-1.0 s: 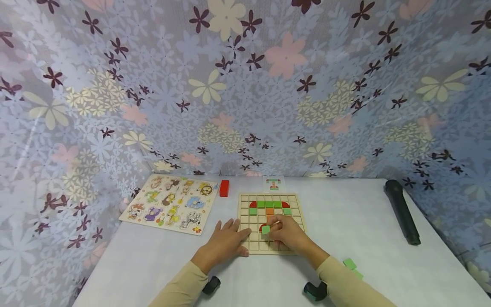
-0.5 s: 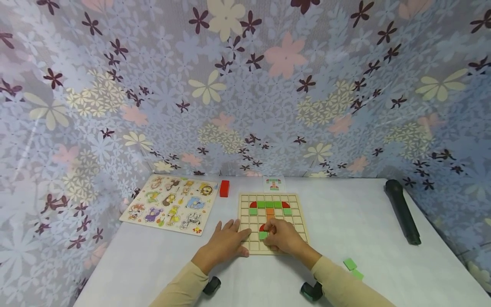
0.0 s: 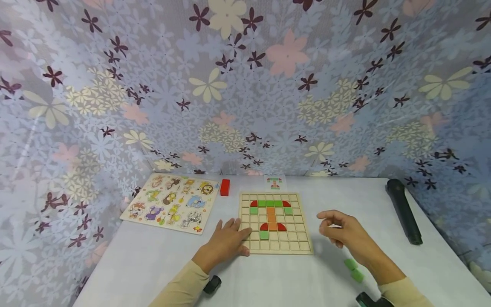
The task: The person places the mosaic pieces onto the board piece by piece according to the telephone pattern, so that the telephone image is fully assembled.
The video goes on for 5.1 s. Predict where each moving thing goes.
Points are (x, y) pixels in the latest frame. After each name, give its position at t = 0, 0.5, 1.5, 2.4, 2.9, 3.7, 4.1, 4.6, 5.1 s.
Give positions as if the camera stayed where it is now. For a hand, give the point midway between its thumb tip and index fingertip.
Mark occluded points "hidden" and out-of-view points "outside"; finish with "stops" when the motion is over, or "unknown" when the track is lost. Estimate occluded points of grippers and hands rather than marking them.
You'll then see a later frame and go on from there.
green square mosaic tile: (357, 275) (357, 275) (360, 283) (366, 277) (370, 244) (318, 211) (291, 213) (274, 235) (273, 235)
right hand: (322, 221) (362, 250) (356, 279) (368, 273) (371, 240) (323, 209) (297, 212) (281, 233) (281, 235)

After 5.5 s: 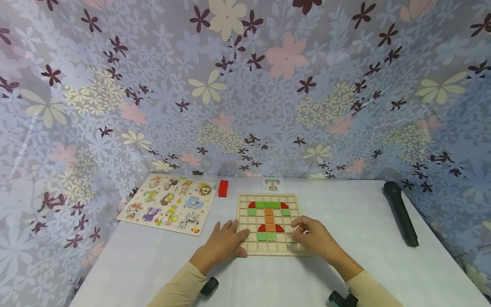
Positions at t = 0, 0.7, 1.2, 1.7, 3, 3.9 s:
green square mosaic tile: (342, 265) (342, 265) (342, 265) (341, 268) (338, 245) hidden
right hand: (298, 230) (352, 251) (344, 260) (343, 265) (338, 241) unknown

